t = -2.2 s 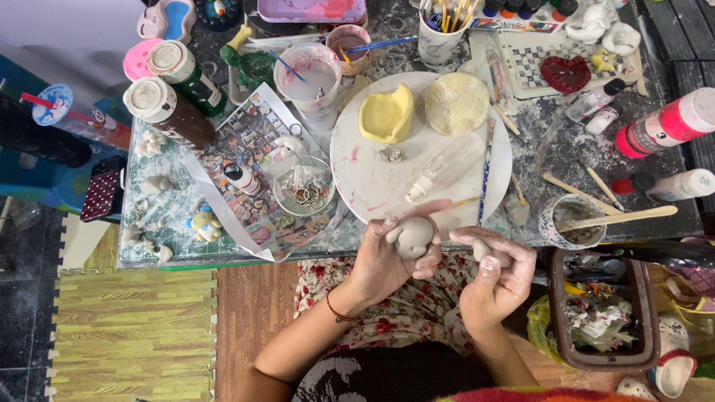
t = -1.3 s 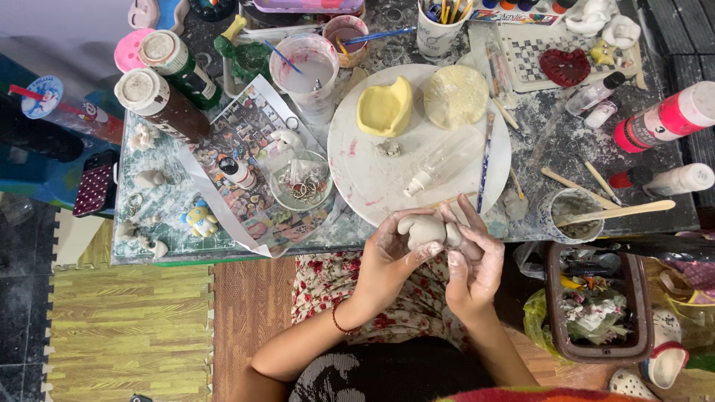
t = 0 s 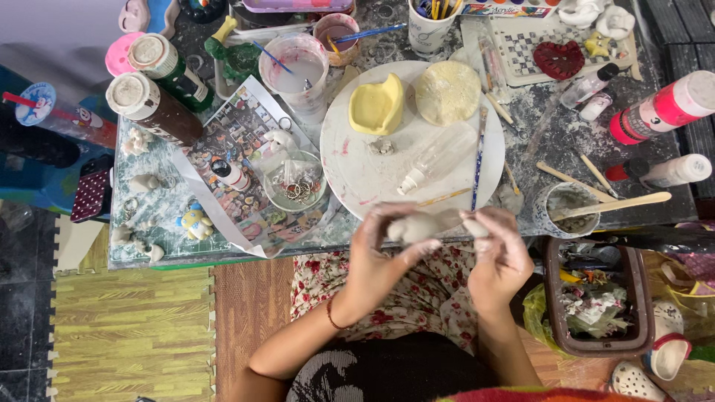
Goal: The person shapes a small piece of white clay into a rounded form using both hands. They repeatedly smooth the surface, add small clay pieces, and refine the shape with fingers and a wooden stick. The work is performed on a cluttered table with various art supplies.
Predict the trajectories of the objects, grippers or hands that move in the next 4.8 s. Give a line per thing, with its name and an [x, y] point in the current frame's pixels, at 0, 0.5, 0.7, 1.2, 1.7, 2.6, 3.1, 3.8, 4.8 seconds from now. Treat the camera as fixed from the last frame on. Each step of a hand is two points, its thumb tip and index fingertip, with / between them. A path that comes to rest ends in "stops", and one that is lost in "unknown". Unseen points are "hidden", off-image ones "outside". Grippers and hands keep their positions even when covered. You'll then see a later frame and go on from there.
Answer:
rounded gray-white clay figure: [418, 228] [392, 214] [392, 215] [392, 217] [405, 231] [433, 249] [432, 244] [439, 242] [442, 240]
small oval clay piece: [475, 228] [482, 232] [482, 249] [486, 265] [480, 265] [466, 246] [456, 243] [464, 244] [467, 244]
small ear-shaped clay piece: [395, 230] [373, 213] [373, 214] [372, 216] [385, 225] [413, 244] [411, 240] [418, 237] [420, 238]
left hand: [433, 247]/[414, 212] [407, 227]/[393, 198] [405, 229]/[392, 199] [404, 231]/[390, 202] [414, 245]/[405, 213] [444, 267]/[437, 234] [442, 263]/[435, 227] [443, 256]/[443, 222] [445, 262]/[443, 224]
right hand: [477, 234]/[475, 218] [477, 235]/[477, 217] [477, 251]/[481, 232] [485, 276]/[485, 252] [471, 271]/[477, 256] [456, 249]/[467, 233] [460, 253]/[462, 241] [467, 255]/[471, 240] [472, 257]/[471, 233]

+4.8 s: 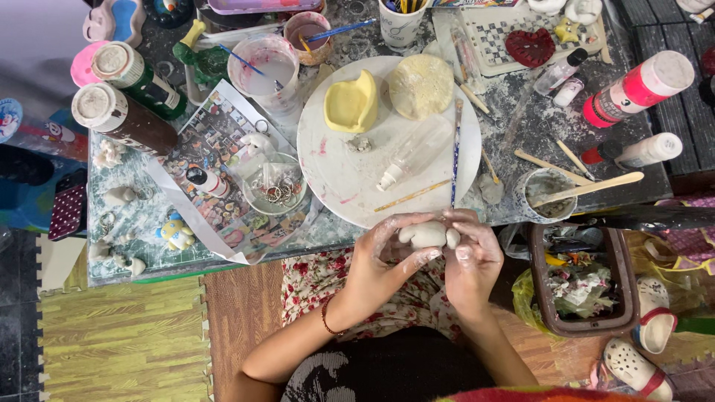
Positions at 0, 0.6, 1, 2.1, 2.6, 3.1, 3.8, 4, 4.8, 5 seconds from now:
rounded gray-white clay figure: [428, 236] [433, 249] [433, 255] [449, 246] [445, 250] [442, 252] [445, 257] [441, 251] [452, 241] [452, 241]
small oval clay piece: [452, 238] [457, 251] [457, 256] [475, 245] [470, 250] [468, 251] [466, 243] [461, 239] [450, 231] [448, 229]
small ear-shaped clay piece: [406, 234] [409, 252] [408, 257] [424, 244] [420, 245] [419, 245] hidden hidden [429, 240] [427, 241]
left hand: [432, 257]/[428, 220] [433, 269]/[427, 231] [428, 274]/[429, 242] [444, 274]/[435, 222] [437, 268]/[438, 231] [437, 266]/[439, 231] [441, 277]/[440, 258] [438, 281]/[444, 270] [441, 260]/[444, 209] [441, 257]/[445, 224]
right hand: [458, 251]/[457, 227] [456, 262]/[456, 240] [455, 264]/[456, 242] [465, 265]/[472, 232] [463, 263]/[467, 233] [457, 275]/[462, 238] [448, 291]/[492, 216] [428, 288]/[469, 221] [462, 263]/[502, 193] [458, 262]/[494, 202]

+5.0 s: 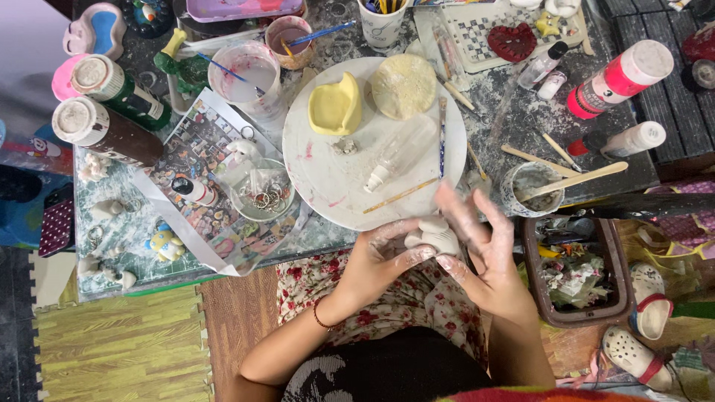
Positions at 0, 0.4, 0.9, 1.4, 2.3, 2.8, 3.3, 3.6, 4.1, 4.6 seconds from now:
rounded gray-white clay figure: [437, 238] [435, 244] [437, 245] [439, 242] [450, 241] [449, 260] [452, 256] [448, 256] [453, 253] [448, 247]
small oval clay piece: [432, 226] [428, 234] [430, 233] [433, 232] hidden hidden [479, 260] [474, 261] [475, 257] [471, 249]
small ear-shaped clay piece: [412, 239] [411, 250] [415, 249] [417, 246] [426, 232] [420, 247] [411, 234] [425, 240] stops
left hand: [427, 254]/[429, 221] [427, 265]/[430, 223] [430, 262]/[434, 233] [434, 260]/[438, 231] [429, 254]/[429, 219] [422, 266]/[426, 238] [407, 239]/[419, 223] [422, 257]/[426, 234] [432, 271]/[430, 242] [430, 268]/[426, 238]
right hand: [441, 258]/[473, 197] [437, 263]/[442, 231] [438, 262]/[441, 228] [444, 260]/[444, 223] [439, 254]/[449, 219] [448, 273]/[457, 243] [456, 274]/[469, 235] [451, 274]/[467, 240] [449, 267]/[461, 236] [447, 259]/[455, 228]

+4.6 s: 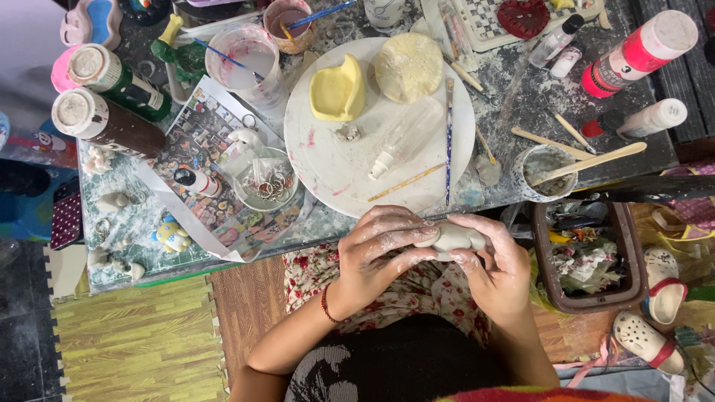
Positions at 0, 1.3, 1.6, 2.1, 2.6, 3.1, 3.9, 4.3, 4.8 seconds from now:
rounded gray-white clay figure: [452, 239] [449, 245] [450, 241] [444, 243] [442, 235] [432, 241] [437, 246] [433, 243] [435, 241]
small oval clay piece: [477, 240] [474, 242] [478, 235] [469, 236] [450, 256] [434, 263] hidden hidden hidden
small ear-shaped clay piece: [428, 237] [430, 236] [429, 236] [420, 244] [429, 214] [427, 215] [441, 226] [437, 220] [444, 219]
left hand: [434, 261]/[429, 230] [424, 245]/[432, 228] [408, 262]/[431, 227] [400, 256]/[427, 228] [416, 260]/[407, 187] [409, 254]/[419, 203] [428, 232]/[435, 218] [419, 219]/[436, 205] [409, 239]/[447, 209]
right hand: [452, 250]/[461, 218] [453, 251]/[458, 222] [459, 248]/[463, 216] [452, 252]/[452, 219] [430, 243]/[460, 219] [425, 249]/[453, 240] [450, 250]/[450, 263] [431, 245]/[439, 245] [419, 236]/[434, 233]

